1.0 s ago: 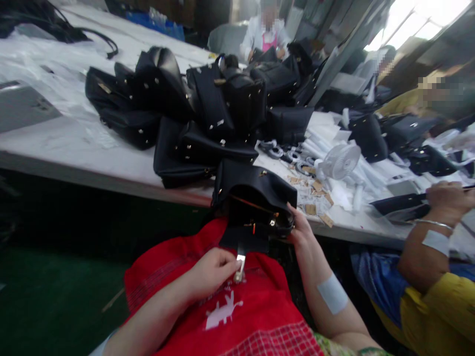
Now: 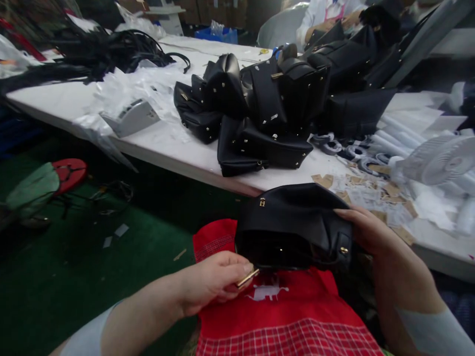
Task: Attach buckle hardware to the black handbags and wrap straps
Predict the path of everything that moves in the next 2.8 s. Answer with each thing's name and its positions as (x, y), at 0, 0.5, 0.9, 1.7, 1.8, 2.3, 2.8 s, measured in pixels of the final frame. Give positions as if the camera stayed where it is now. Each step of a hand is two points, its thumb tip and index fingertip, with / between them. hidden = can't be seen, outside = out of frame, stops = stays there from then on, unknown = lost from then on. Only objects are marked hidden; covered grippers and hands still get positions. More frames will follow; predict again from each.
black leather handbag with gold clasp: (293, 227) (271, 223) (270, 216) (272, 212) (272, 211) (269, 210) (268, 209)
left hand: (259, 266)/(238, 283) (276, 250)/(259, 260) (256, 224)/(254, 228) (257, 216)/(258, 218) (258, 218)/(257, 220) stops
right hand: (330, 210)/(326, 211) (280, 265)/(270, 238) (264, 236)/(263, 245) (269, 232)/(264, 240) (268, 233)/(264, 242) (264, 232)/(266, 243) (263, 233)/(267, 243)

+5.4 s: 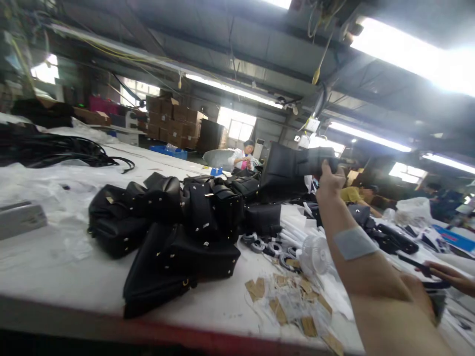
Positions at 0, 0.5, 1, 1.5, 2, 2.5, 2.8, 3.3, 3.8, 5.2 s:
black leather handbag with gold clasp: (288, 173) (298, 228) stops
black leather handbag with gold clasp: (199, 255) (199, 255) (190, 258) (184, 280) outside outside outside outside outside outside
right hand: (326, 160)/(326, 161) (257, 220)/(258, 219) (207, 272)/(208, 260) (225, 296)/(225, 293) outside outside outside (228, 339)/(228, 335) (206, 325)/(201, 323) outside

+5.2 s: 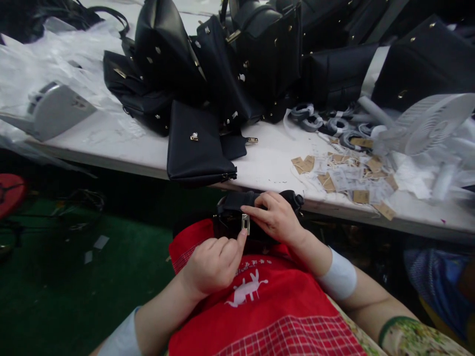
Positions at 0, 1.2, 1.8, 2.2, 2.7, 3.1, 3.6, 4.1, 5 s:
left hand: (239, 246)/(246, 231) (247, 226)/(246, 218) (245, 225)/(245, 225) (247, 234)/(244, 240) (237, 223)/(237, 222) (240, 226)/(241, 226) (239, 232)/(237, 238) (238, 230)/(237, 226) (241, 239)/(240, 245)
right hand: (252, 214)/(242, 209) (257, 217)/(249, 211) (253, 218)/(247, 214) (256, 218)/(249, 213) (255, 216)/(249, 211) (253, 220)/(246, 216) (250, 226)/(244, 221) (252, 223)/(246, 218) (255, 218)/(249, 213)

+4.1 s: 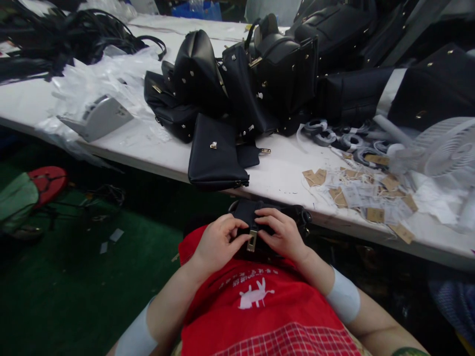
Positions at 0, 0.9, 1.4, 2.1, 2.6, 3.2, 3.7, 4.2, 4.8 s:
left hand: (248, 235)/(247, 231) (250, 243)/(249, 249) (251, 233)/(247, 233) (251, 237)/(251, 244) (244, 232)/(246, 237) (210, 219)/(208, 224) (210, 224)/(213, 225) (224, 231)/(231, 231) (261, 251)/(261, 246)
right hand: (261, 229)/(256, 224) (265, 225)/(259, 219) (261, 229)/(255, 223) (260, 229)/(253, 224) (256, 229)/(250, 225) (267, 218)/(259, 212) (284, 204)/(282, 205) (264, 225)/(276, 236) (257, 220)/(267, 231)

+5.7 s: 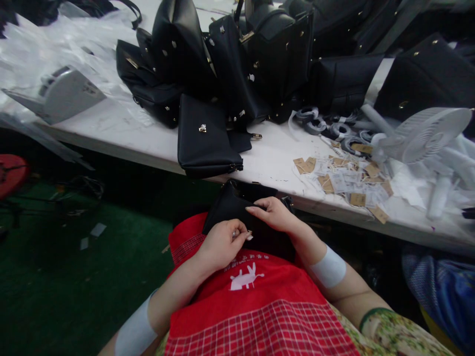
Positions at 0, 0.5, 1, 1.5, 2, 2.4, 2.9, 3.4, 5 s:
black leather handbag with gold clasp: (249, 220) (248, 219) (250, 219) (242, 218) (242, 220) (244, 221) (242, 237) (237, 243) (307, 162)
left hand: (249, 232)/(247, 239) (246, 240)/(243, 248) (206, 233)/(204, 240) (186, 222)/(183, 234) (193, 221)/(198, 221) (187, 221)/(196, 217) (190, 223)/(190, 214) (220, 232)/(221, 226) unknown
right hand: (247, 210)/(261, 220) (247, 210)/(259, 220) (252, 204)/(259, 212) (253, 207)/(258, 192) (255, 204)/(263, 187) (252, 211)/(262, 201) (267, 234)/(265, 236) (268, 251)/(251, 234) (329, 164)/(307, 177)

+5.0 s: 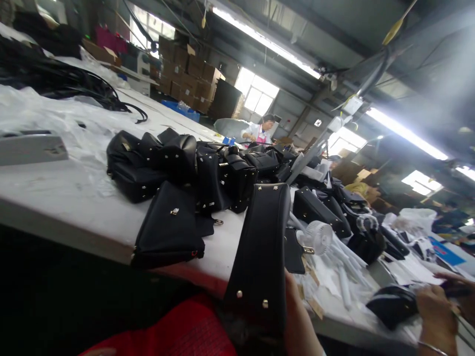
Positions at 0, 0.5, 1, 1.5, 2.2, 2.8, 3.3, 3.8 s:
black leather handbag with gold clasp: (261, 255) (253, 281) (244, 309) (239, 299) (232, 313) (224, 314) (233, 283) (239, 263)

